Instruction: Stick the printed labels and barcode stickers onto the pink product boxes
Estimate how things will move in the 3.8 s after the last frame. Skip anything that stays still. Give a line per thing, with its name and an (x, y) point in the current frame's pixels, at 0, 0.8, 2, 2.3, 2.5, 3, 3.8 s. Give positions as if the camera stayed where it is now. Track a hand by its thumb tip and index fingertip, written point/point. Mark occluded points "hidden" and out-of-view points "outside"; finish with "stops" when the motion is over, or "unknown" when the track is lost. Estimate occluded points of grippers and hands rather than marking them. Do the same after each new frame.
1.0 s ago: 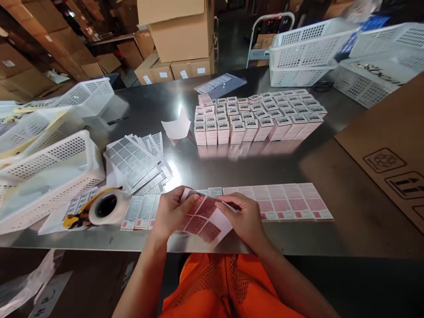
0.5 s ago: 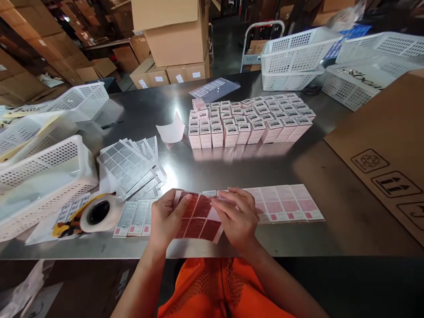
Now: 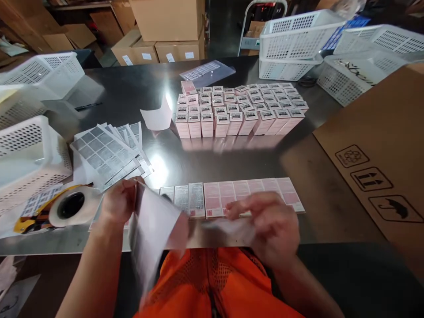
label backing sheet: (180, 233) (185, 269) (188, 256) (188, 255) (187, 256) (182, 255) (184, 270)
silver printed label: (225, 230) (215, 197) (213, 198) (213, 198) (213, 199) (212, 199) (211, 196)
right hand: (234, 228)/(245, 229) (216, 181)/(218, 183) (211, 182)/(214, 185) (212, 181)/(214, 184) (215, 181)/(213, 169) (218, 191)/(211, 193) (219, 205)/(213, 207)

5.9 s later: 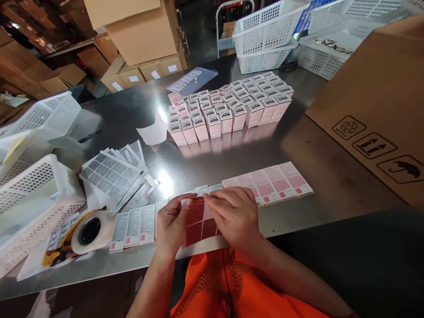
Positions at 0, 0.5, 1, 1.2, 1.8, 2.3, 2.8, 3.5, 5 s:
label backing sheet: (199, 223) (208, 211) (145, 267) (213, 269) (234, 253) (236, 248) (233, 243) (233, 246) (227, 269)
silver printed label: (195, 209) (222, 198) (249, 186) (245, 183) (238, 185) (234, 191) stops
right hand: (212, 199)/(202, 197) (206, 237)/(208, 243) (249, 189)/(258, 179) (246, 185)/(252, 174) (237, 172)/(238, 174) (233, 177)/(235, 180) (233, 178)/(235, 180) (233, 178)/(234, 180) (247, 206)/(241, 206)

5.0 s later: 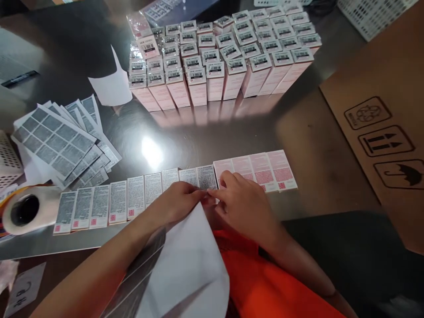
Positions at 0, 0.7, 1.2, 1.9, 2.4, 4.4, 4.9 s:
label backing sheet: (179, 269) (144, 264) (147, 218) (149, 202) hidden (104, 261) (133, 209)
silver printed label: (189, 177) (189, 177) hidden hidden hidden (203, 179) (225, 159)
silver printed label: (207, 178) (204, 185) (197, 188) hidden hidden (218, 178) (243, 160)
silver printed label: hidden hidden hidden hidden hidden (110, 221) (134, 183)
pink product box: (64, 212) (64, 212) (64, 212) (64, 212) hidden (62, 211) (102, 159)
pink product box: (82, 208) (82, 208) (82, 208) (82, 208) hidden (94, 198) (125, 156)
pink product box: (99, 207) hidden hidden hidden hidden (109, 193) (139, 156)
pink product box: (118, 202) hidden hidden hidden hidden (130, 193) (157, 160)
pink product box: (136, 197) (136, 197) hidden hidden hidden (142, 196) (171, 163)
pink product box: (153, 188) (153, 188) hidden hidden hidden (168, 188) (191, 161)
pink product box: (170, 178) (170, 178) hidden hidden hidden (185, 184) (208, 160)
pink product box: (189, 178) (189, 178) hidden hidden hidden (204, 182) (224, 163)
pink product box: (207, 180) (207, 180) (207, 180) hidden hidden (221, 180) (243, 164)
row of four pink product boxes: (254, 172) (254, 172) (254, 172) (254, 172) (254, 172) (266, 176) (297, 169)
left hand: (205, 191)/(201, 205) (109, 181)/(108, 206) (84, 164)/(103, 188) (136, 227)/(97, 197) unknown
right hand: (219, 198)/(212, 196) (212, 209)/(202, 198) (178, 223)/(197, 171) (190, 234)/(168, 212) unknown

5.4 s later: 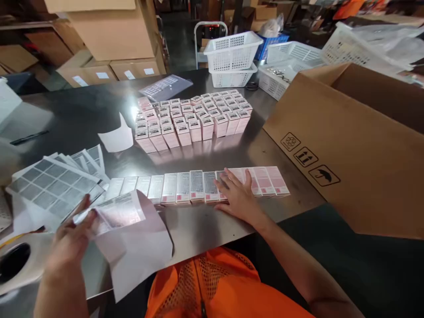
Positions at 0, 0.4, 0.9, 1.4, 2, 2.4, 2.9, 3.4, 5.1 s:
label backing sheet: (131, 238) (133, 242) (119, 254) (70, 280) (82, 275) (79, 274) (83, 277) (91, 270) (110, 251)
silver printed label: (210, 182) (208, 170) (217, 161) (217, 161) (217, 161) (217, 161) (217, 161) (217, 161) hidden
silver printed label: (221, 178) (224, 170) (228, 159) (228, 159) (228, 159) (228, 159) (228, 159) (228, 159) hidden
silver printed label: (130, 208) (135, 212) (105, 240) (79, 246) (110, 236) (114, 240) (117, 240) (125, 239) (129, 237)
pink product box: (113, 188) (113, 188) (121, 192) (119, 190) (130, 184) stops
pink product box: (128, 186) (129, 185) (144, 180) stops
pink product box: (142, 186) (143, 184) hidden hidden (154, 184) (165, 183) (155, 176) stops
pink product box: (156, 188) (156, 182) (153, 186) (150, 190) hidden hidden hidden (166, 177) (168, 174)
pink product box: (170, 187) (171, 179) (180, 171) stops
pink product box: (183, 186) (183, 177) (191, 168) stops
pink product box: (197, 185) (196, 174) (206, 162) (206, 162) (206, 162) (206, 162) (206, 162) (206, 162) (208, 168)
pink product box: (211, 185) (209, 174) (213, 163) stops
pink product box: (222, 183) (220, 167) (229, 160) (229, 160) (229, 160) (229, 160) (229, 160) (229, 160) hidden
left hand: (99, 209)/(94, 198) (105, 207)/(106, 196) (71, 229)/(93, 210) (48, 229)/(73, 214) (87, 212)/(102, 200) (95, 214)/(102, 215) (99, 216)/(102, 218) (106, 212)/(107, 217) (108, 211)/(108, 218)
right hand: (214, 206)/(214, 181) (213, 186)/(210, 171) (139, 209)/(132, 171) (127, 208)/(115, 171) (142, 201)/(132, 159) (162, 204)/(154, 169) (148, 195)/(137, 162) (170, 193)/(158, 166) (210, 183)/(195, 151)

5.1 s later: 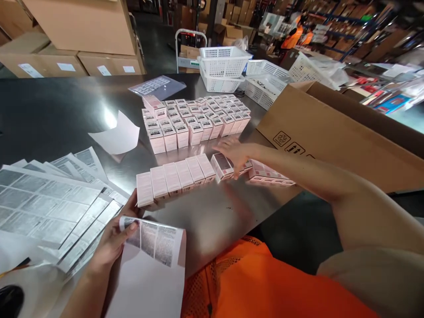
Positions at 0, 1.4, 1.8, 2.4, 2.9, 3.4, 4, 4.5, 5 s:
label backing sheet: (149, 265) hidden hidden (238, 251) (292, 242) (231, 283) (201, 285) (192, 279) (176, 277)
silver printed label: (166, 245) hidden hidden hidden (315, 235) (238, 247) (213, 242) (199, 238) (224, 238)
row of four pink product boxes: (268, 173) (268, 173) (268, 173) (271, 171) (291, 184) (222, 209) (218, 207) stops
right hand: (231, 178)/(210, 149) (245, 173)/(229, 150) (253, 162)/(247, 126) (291, 175)/(298, 164) (296, 184)/(294, 177) (240, 206)/(239, 187) (216, 231)/(213, 228) (206, 233)/(199, 238) (231, 239)/(236, 228)

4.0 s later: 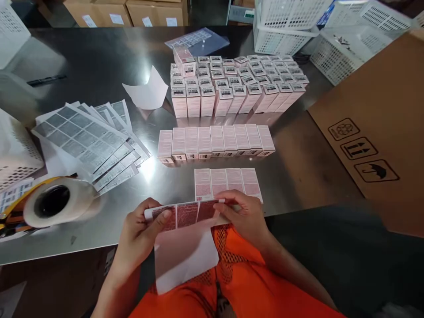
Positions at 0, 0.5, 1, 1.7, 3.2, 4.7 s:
label backing sheet: (185, 240) (180, 232) (170, 226) (148, 241) (170, 234) (172, 240)
silver printed label: (208, 211) (195, 203) (217, 209) (207, 171) (203, 180) (203, 178)
left hand: (169, 210)/(159, 218) (157, 199)/(150, 207) (122, 171)/(122, 184) (193, 182)/(190, 192) (198, 188)/(196, 205) (199, 188)/(194, 203)
right hand: (215, 203)/(212, 199) (204, 201)/(194, 202) (225, 214)/(234, 206) (207, 174)/(216, 160) (205, 167)/(208, 170) (206, 175)/(209, 163)

